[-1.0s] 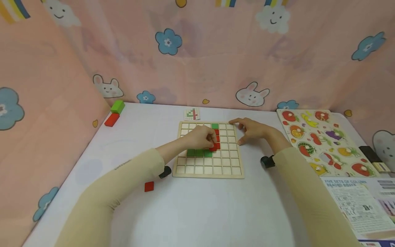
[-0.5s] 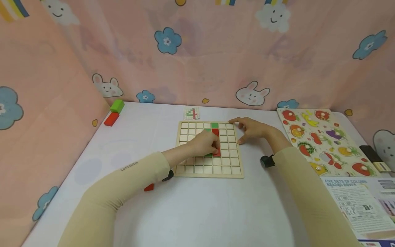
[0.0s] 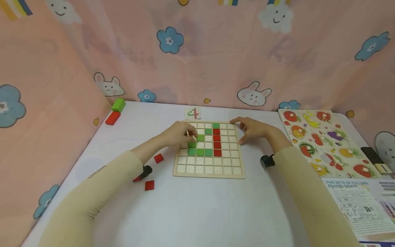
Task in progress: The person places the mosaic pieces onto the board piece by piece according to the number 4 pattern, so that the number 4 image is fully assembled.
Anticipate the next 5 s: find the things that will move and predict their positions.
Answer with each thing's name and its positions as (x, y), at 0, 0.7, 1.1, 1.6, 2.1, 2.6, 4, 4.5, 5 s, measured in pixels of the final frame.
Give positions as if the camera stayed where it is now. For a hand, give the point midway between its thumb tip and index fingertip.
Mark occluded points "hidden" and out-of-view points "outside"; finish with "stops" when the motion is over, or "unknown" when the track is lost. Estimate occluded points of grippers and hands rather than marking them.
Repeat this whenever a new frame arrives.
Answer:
red square tile: (159, 158) (159, 158) (164, 149) (192, 136) (218, 157) (218, 161) stops
red square tile: (136, 179) (136, 179) (136, 179) (136, 179) hidden hidden (142, 172) (177, 153) (215, 161)
left hand: (197, 140) (158, 156) (165, 150) (193, 136) (219, 155) (217, 160) (143, 171) (177, 151) (215, 159)

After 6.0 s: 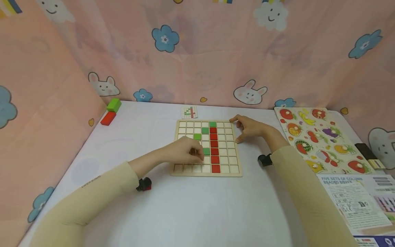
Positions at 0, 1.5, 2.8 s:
red square tile: (148, 188) (161, 156) (223, 150)
left hand: (202, 163) (162, 157) (226, 148)

